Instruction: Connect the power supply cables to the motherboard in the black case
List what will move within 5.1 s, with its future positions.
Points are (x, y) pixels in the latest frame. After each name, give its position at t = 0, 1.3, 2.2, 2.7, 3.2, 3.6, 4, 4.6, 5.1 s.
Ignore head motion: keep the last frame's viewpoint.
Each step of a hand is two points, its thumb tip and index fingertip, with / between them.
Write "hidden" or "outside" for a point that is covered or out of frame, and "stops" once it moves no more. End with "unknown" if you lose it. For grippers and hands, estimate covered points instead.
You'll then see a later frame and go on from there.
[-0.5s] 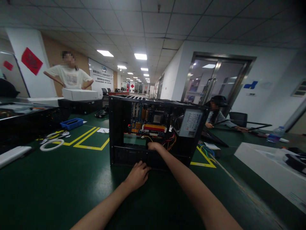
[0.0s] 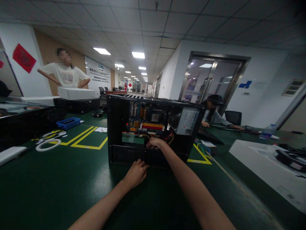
bundle of red, yellow and black power supply cables: (162, 141) (150, 142) stops
right hand: (148, 146)/(147, 147) (154, 138)/(153, 137) stops

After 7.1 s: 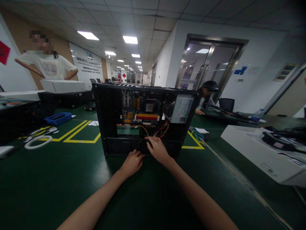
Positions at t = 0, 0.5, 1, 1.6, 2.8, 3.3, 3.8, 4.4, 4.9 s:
bundle of red, yellow and black power supply cables: (159, 133) (159, 133) (160, 131) (160, 130) (149, 134) (146, 133) stops
right hand: (148, 143)/(144, 141) (148, 137)/(146, 138) (142, 140)/(142, 141) (141, 140)/(143, 140) (151, 130)/(151, 130) (151, 129)/(150, 128) stops

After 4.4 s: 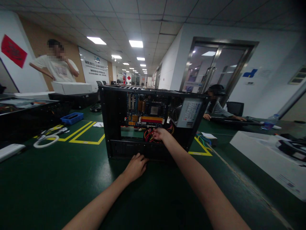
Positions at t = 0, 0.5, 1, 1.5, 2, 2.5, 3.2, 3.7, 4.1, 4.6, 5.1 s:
bundle of red, yellow and black power supply cables: (149, 135) (149, 135) (149, 134) (149, 134) (149, 135) (163, 135) (164, 135) (164, 135) (161, 135) (163, 134) (164, 135)
right hand: (153, 130)/(154, 130) (154, 130)/(154, 129) (154, 130)/(153, 129) (154, 129)/(154, 129) (151, 130)/(153, 131) (154, 140)/(153, 140) (152, 174)/(149, 175) (162, 144)/(159, 143) (152, 135)/(152, 136) (148, 142)/(146, 141) (150, 143)/(147, 141)

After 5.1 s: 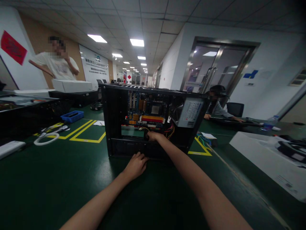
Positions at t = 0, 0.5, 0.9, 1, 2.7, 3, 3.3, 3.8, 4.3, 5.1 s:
bundle of red, yellow and black power supply cables: (164, 134) (164, 134) (165, 133) (165, 133) hidden (149, 133) stops

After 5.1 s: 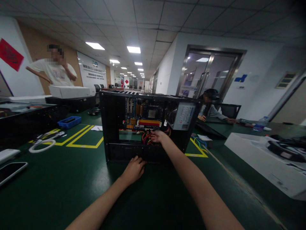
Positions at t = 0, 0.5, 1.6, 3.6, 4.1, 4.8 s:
bundle of red, yellow and black power supply cables: (147, 137) (151, 139) (161, 139) (163, 138) (161, 136) (147, 138)
right hand: (151, 132)/(152, 133) (148, 132)/(149, 135) (150, 179)/(148, 181) (145, 149)/(144, 149) (146, 147)/(145, 149) (149, 134)/(150, 133)

